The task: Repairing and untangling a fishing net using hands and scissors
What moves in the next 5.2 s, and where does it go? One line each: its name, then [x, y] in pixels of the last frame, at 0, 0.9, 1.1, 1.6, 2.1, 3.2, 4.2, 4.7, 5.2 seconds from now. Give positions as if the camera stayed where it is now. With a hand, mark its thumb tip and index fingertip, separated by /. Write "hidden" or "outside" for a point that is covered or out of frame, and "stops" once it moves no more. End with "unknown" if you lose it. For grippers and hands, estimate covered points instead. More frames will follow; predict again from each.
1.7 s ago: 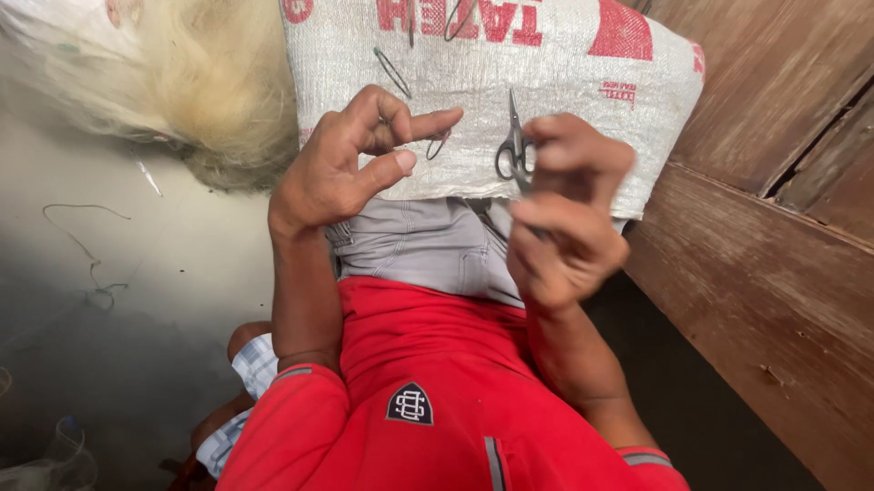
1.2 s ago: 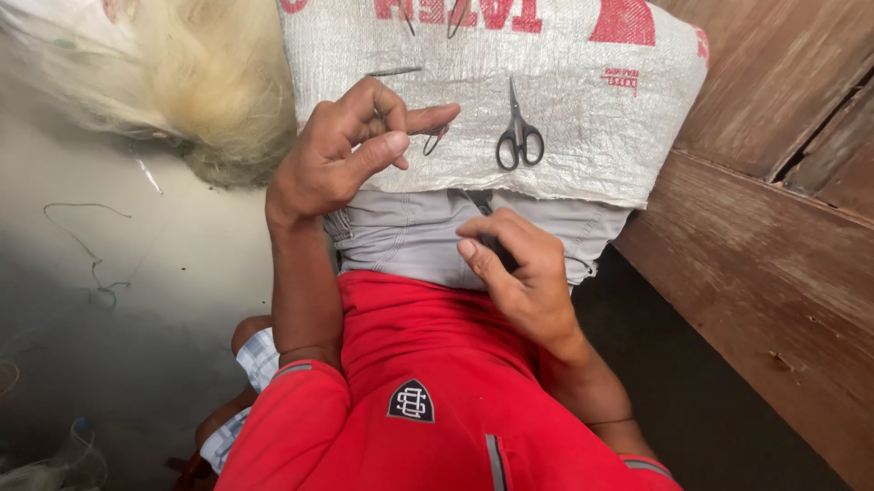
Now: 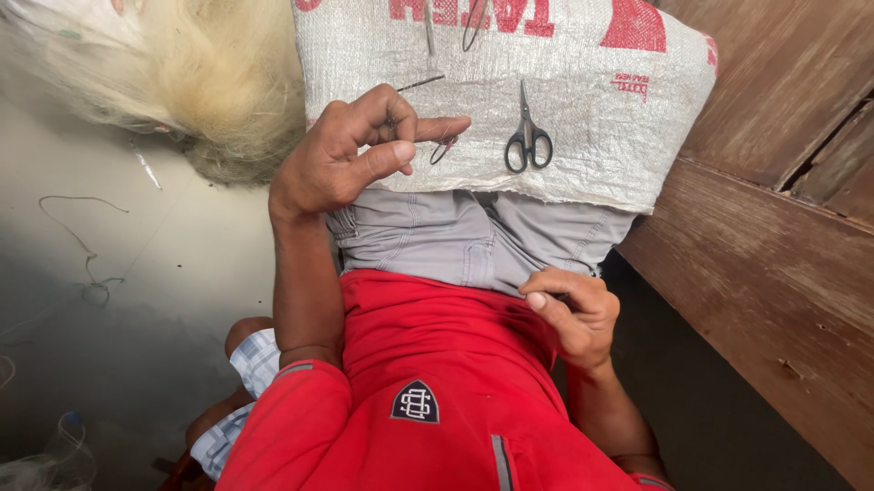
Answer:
black netting needle: [557, 296] [486, 296] [486, 296] [536, 260] [512, 270] [423, 312] [460, 93] [397, 110] [405, 115]
fishing net section with metal rings: [432, 112] [418, 121] [418, 122] [367, 94] [344, 76] [348, 75] [366, 76] stops
left hand: [411, 156]/[397, 155] [405, 165]/[394, 166] [407, 163]/[390, 164] [340, 131]/[328, 126] [313, 97]/[317, 69] [345, 131]/[311, 103] [308, 102]/[321, 114] [316, 115]/[329, 122] [324, 115]/[332, 122]
right hand: [535, 300]/[526, 293] [482, 295]/[470, 293] [479, 295]/[468, 292] [511, 260]/[504, 251] [486, 274]/[477, 266] [420, 300]/[410, 288] [459, 94]/[428, 74] [404, 117]/[381, 102] [417, 121]/[404, 91]

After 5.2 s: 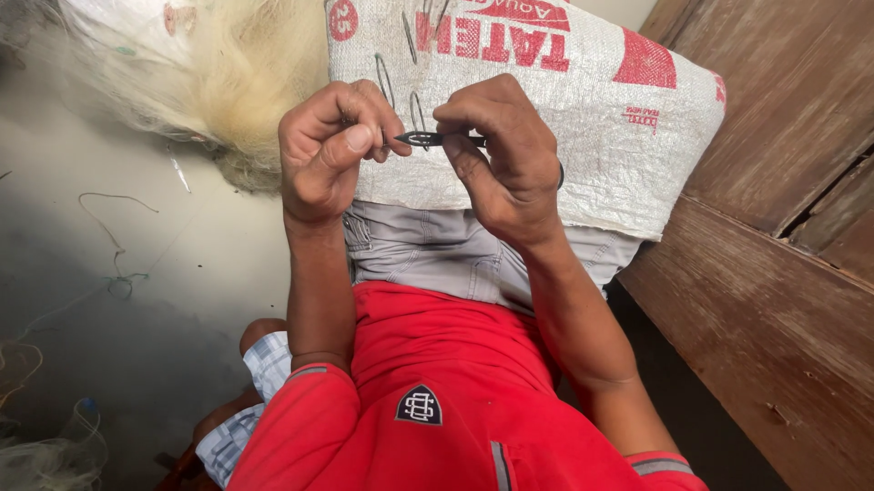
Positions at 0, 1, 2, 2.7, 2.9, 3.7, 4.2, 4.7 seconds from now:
black netting needle: [440, 139] [542, 129] [455, 150] [439, 136] [630, 122] [565, 147] [521, 137] [550, 113]
fishing net section with metal rings: [402, 104] [413, 104] [412, 111] [423, 98] [417, 101] [403, 105] [407, 95] [400, 101]
left hand: [364, 136]/[371, 142] [382, 136]/[386, 140] [374, 150]/[379, 152] [405, 137]/[412, 138] [388, 141]/[391, 130] [379, 137]/[368, 125] [395, 114]/[388, 99] [377, 115]/[381, 104]
right hand: [450, 145]/[442, 118] [556, 135]/[576, 115] [435, 158]/[433, 144] [438, 154]/[436, 135] [645, 126]/[644, 94] [541, 166]/[528, 156] [492, 153]/[482, 146] [520, 122]/[512, 117]

